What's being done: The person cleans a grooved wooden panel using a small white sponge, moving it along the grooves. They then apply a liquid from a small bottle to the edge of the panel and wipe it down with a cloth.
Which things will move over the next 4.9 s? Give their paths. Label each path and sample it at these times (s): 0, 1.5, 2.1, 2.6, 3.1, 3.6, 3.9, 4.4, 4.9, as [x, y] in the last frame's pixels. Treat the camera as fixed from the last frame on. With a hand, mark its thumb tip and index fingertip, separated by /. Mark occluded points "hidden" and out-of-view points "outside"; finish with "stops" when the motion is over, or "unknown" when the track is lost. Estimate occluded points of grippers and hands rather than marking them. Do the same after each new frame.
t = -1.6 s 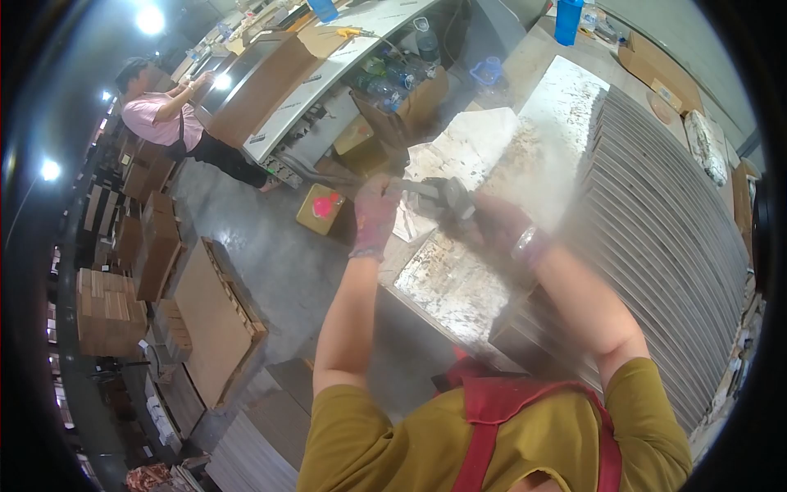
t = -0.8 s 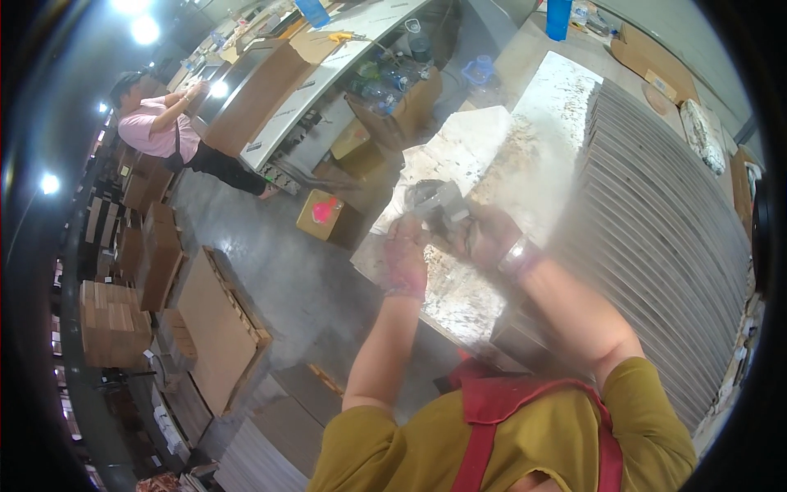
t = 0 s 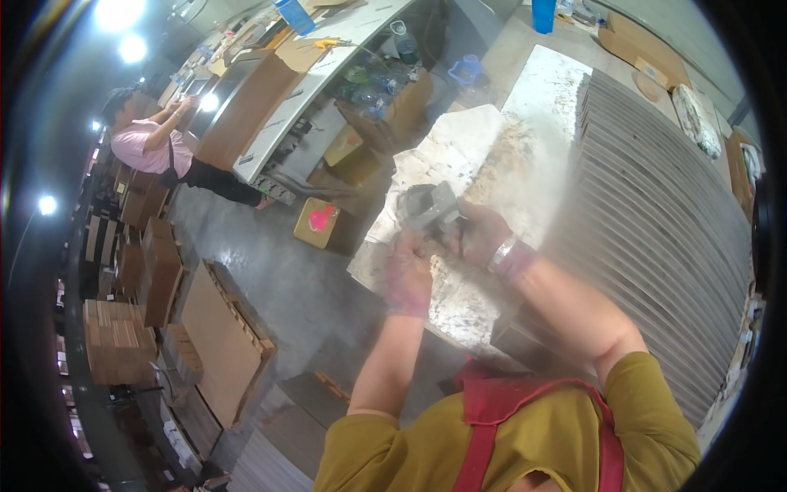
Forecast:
small flat white scraper pad: [445, 202] [405, 170] [435, 193] [430, 192] [439, 208] [432, 197] [425, 193] [431, 166] [431, 185]
thin gray metal blade: [429, 215] [391, 202] [405, 205] [419, 210] [400, 207] hidden hidden hidden hidden
left hand: [423, 240]/[421, 234] [393, 210]/[392, 215] [386, 231]/[388, 232] [413, 239]/[411, 231] [380, 220]/[385, 223] [408, 212]/[407, 204] [403, 205]/[400, 200] [396, 214]/[397, 202] [407, 217]/[406, 199]
right hand: [458, 203]/[442, 206] [418, 181]/[421, 168] [448, 192]/[430, 201] [442, 191]/[425, 201] [453, 204]/[428, 213] [444, 193]/[432, 202] [438, 200]/[440, 190] [447, 166]/[431, 172] [446, 180]/[440, 189]

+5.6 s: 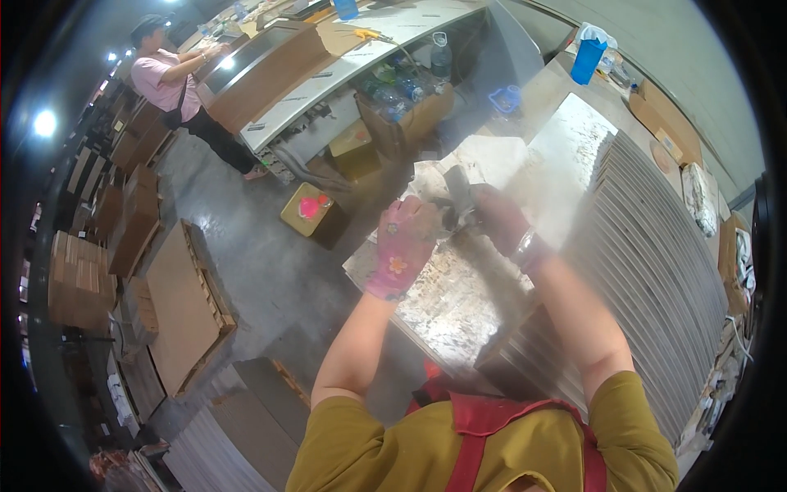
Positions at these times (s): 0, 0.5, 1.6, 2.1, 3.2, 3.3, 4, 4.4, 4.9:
small flat white scraper pad: [459, 188] [476, 224] [550, 253] [620, 339] [695, 414] [698, 394] [679, 413] [631, 411] [669, 432]
left hand: [427, 228]/[435, 210] [424, 221]/[425, 209] [396, 211]/[392, 204] [559, 404]/[583, 379] [538, 421]/[566, 373] [537, 423]/[566, 377] [539, 423]/[565, 373] [549, 420]/[575, 377] [545, 419]/[569, 379]
right hand: [472, 192]/[462, 197] [488, 231]/[466, 229] [566, 265]/[545, 253] [611, 358]/[621, 343] [696, 415]/[697, 414] [690, 404]/[694, 399] [671, 424]/[683, 414] [633, 418]/[642, 402] [665, 444]/[674, 433]

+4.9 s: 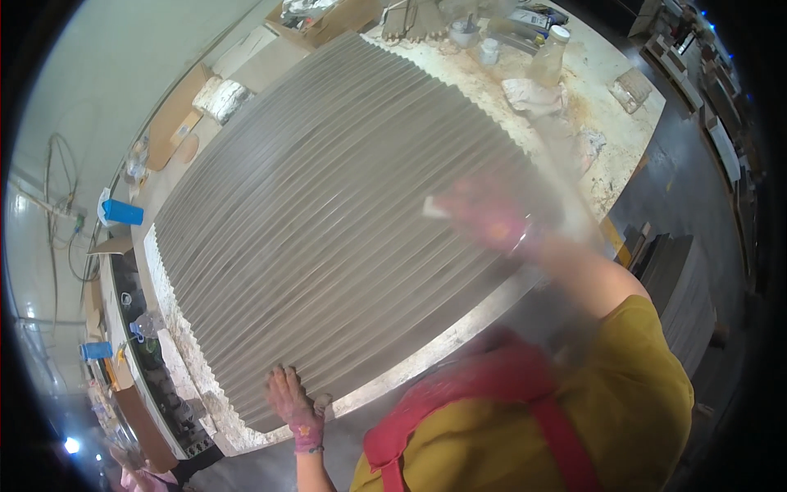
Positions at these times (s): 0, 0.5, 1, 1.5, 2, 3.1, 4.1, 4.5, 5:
small flat white scraper pad: [437, 207] [361, 306] [392, 294] [410, 280] [416, 273] [560, 167] [396, 323] [421, 279] [474, 272]
left hand: [331, 392]/[288, 369] [333, 391]/[287, 369] [355, 379]/[314, 357] [359, 380]/[311, 357] [351, 380]/[311, 357] [358, 376]/[313, 357] [350, 378]/[311, 356] [320, 398]/[279, 376] [312, 400]/[270, 377]
right hand: [464, 210]/[449, 190] [382, 310]/[367, 302] [427, 278]/[410, 267] [455, 281]/[443, 266] [436, 268]/[436, 255] [572, 185]/[567, 162] [412, 336]/[409, 325] [446, 291]/[444, 271] [492, 291]/[483, 267]

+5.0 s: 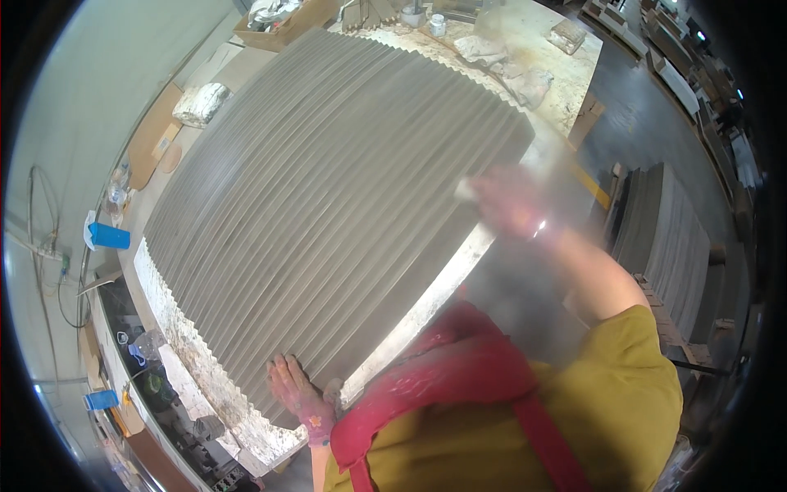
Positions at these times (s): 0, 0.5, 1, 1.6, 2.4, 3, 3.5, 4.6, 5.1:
small flat white scraper pad: [466, 189] [479, 162] [461, 168] [345, 322] [298, 340] [363, 142] [382, 115] [358, 285] [358, 266]
left hand: [339, 375]/[289, 358] [341, 378]/[291, 361] [342, 371]/[292, 354] [324, 394]/[274, 374] [310, 411]/[262, 395] [310, 411]/[264, 393] [306, 409]/[261, 396] [308, 407]/[264, 407] [318, 408]/[264, 405]
right hand: [487, 203]/[473, 183] [495, 179]/[486, 157] [472, 192]/[467, 165] [382, 304]/[365, 290] [317, 338]/[308, 328] [368, 162]/[361, 153] [390, 122]/[387, 110] [385, 297]/[365, 280] [382, 285]/[360, 267]

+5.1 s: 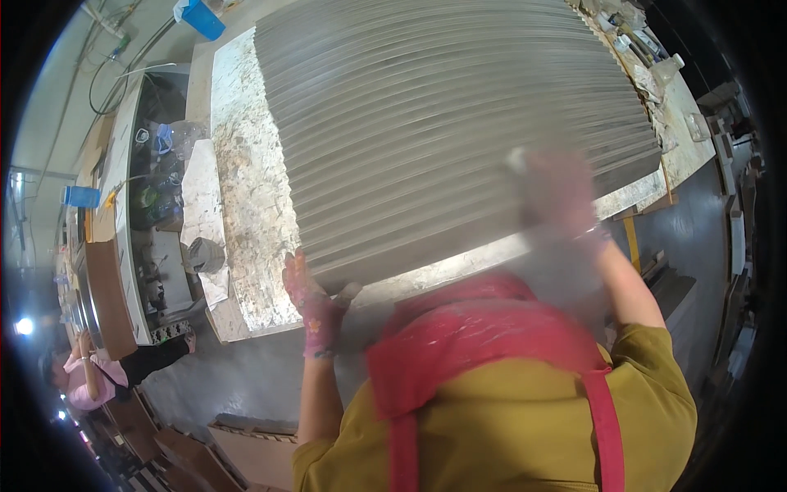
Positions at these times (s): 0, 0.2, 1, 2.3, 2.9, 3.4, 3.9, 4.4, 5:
small flat white scraper pad: [518, 160] [425, 212] [387, 162] [581, 54] [403, 65] [448, 39] [310, 164] [335, 90] [265, 163]
right hand: [528, 190]/[520, 162] [445, 238]/[428, 216] [411, 171]/[400, 156] [575, 59]/[574, 48] [404, 85]/[394, 74] [449, 61]/[444, 46] [341, 151]/[327, 139] [358, 97]/[344, 87] [291, 155]/[271, 153]

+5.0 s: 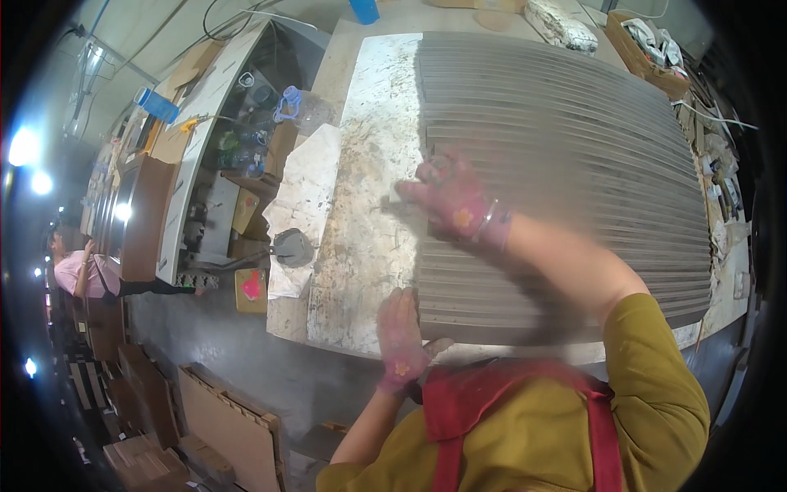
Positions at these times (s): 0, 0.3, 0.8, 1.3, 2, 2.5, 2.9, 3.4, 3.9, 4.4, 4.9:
small flat white scraper pad: [401, 192] [452, 141] [420, 193] [508, 154] [495, 186] [510, 208] [426, 275] [447, 270] [418, 318] [414, 319] [486, 264]
left hand: [453, 340]/[409, 295] [452, 340]/[406, 296] [451, 340]/[407, 296] [451, 338]/[406, 294] [454, 336]/[407, 291] stops
right hand: [430, 197]/[411, 185] [473, 162]/[461, 140] [451, 199]/[434, 184] [509, 178]/[504, 160] [495, 210]/[490, 196] [525, 233]/[522, 213] [455, 294]/[444, 275] [468, 300]/[452, 277] [451, 329]/[432, 319] [449, 331]/[425, 314] [504, 290]/[494, 266]

